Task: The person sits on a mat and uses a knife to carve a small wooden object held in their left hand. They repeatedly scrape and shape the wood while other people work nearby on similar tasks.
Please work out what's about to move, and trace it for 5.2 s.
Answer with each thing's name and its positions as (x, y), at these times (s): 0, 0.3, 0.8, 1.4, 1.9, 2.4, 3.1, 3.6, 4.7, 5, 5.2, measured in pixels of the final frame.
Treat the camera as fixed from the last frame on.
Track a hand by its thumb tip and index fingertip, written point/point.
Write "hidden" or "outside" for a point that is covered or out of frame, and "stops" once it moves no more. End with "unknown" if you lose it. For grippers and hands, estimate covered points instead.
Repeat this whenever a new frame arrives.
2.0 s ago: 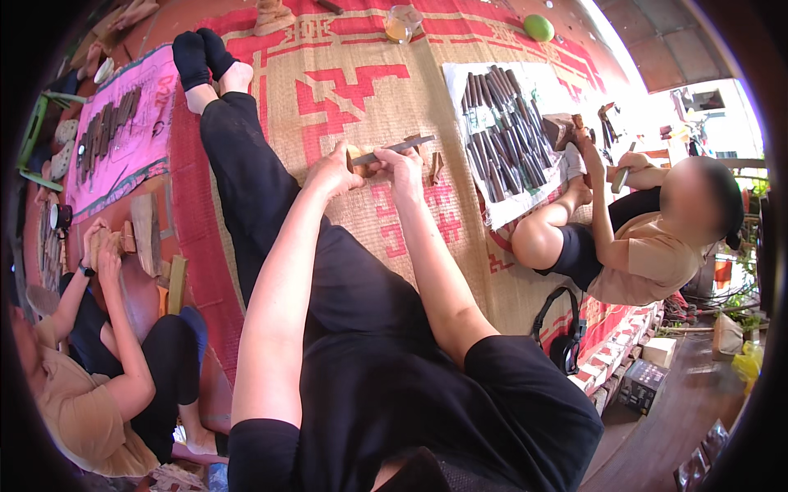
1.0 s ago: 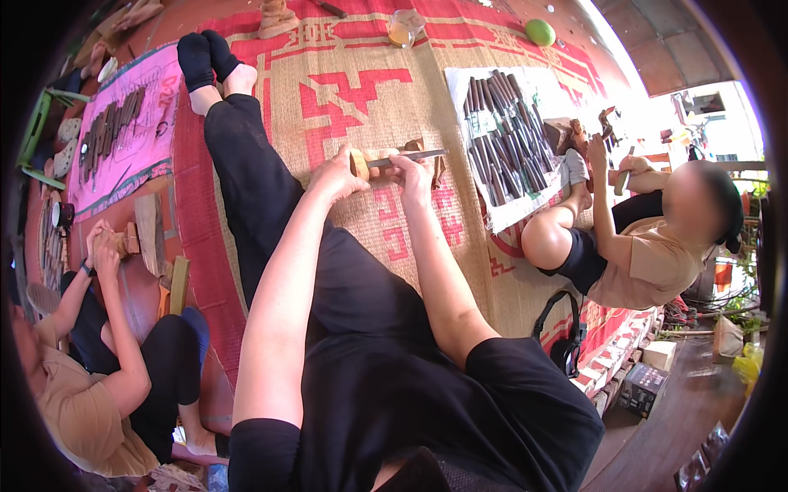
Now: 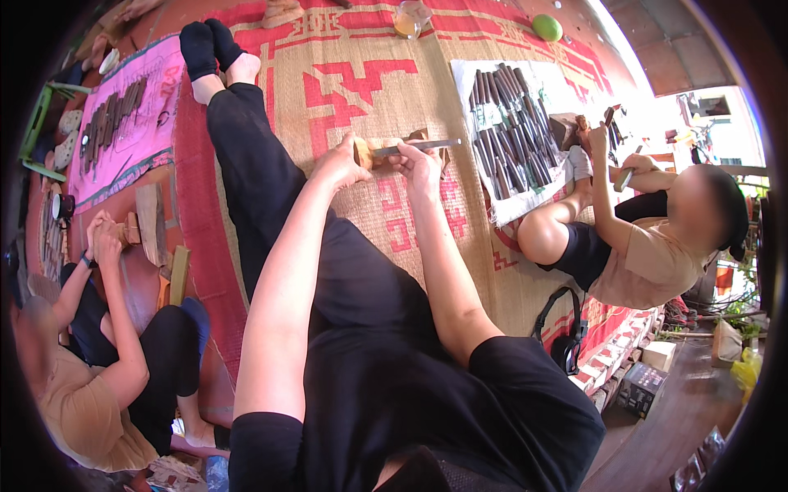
long metal carving knife: (416, 146) (407, 149) (415, 144) (411, 145) (410, 138) (406, 144) (411, 143) (408, 139) (408, 137) (410, 139) (402, 140)

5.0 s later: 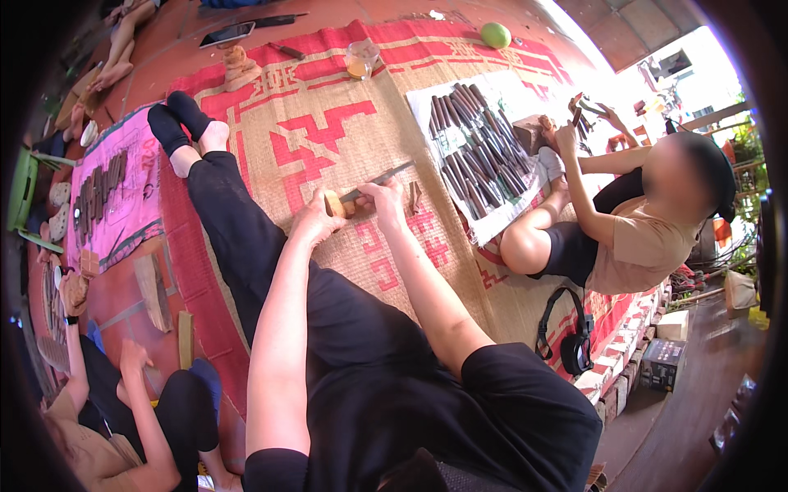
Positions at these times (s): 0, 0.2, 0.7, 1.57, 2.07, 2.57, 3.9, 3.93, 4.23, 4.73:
left hand: (343, 222)/(327, 192) (345, 225)/(324, 189) (344, 222)/(326, 190) (343, 226)/(319, 187) (347, 229)/(322, 189) (348, 233)/(321, 191) stops

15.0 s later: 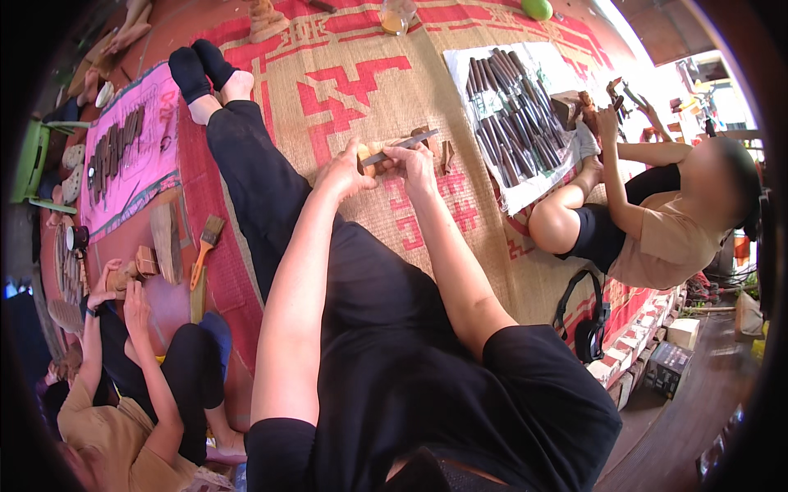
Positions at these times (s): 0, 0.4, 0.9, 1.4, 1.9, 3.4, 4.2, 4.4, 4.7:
long metal carving knife: (399, 146) (407, 139) (413, 143) (410, 136) (406, 142) (409, 137) (412, 142) (414, 141) (418, 145)

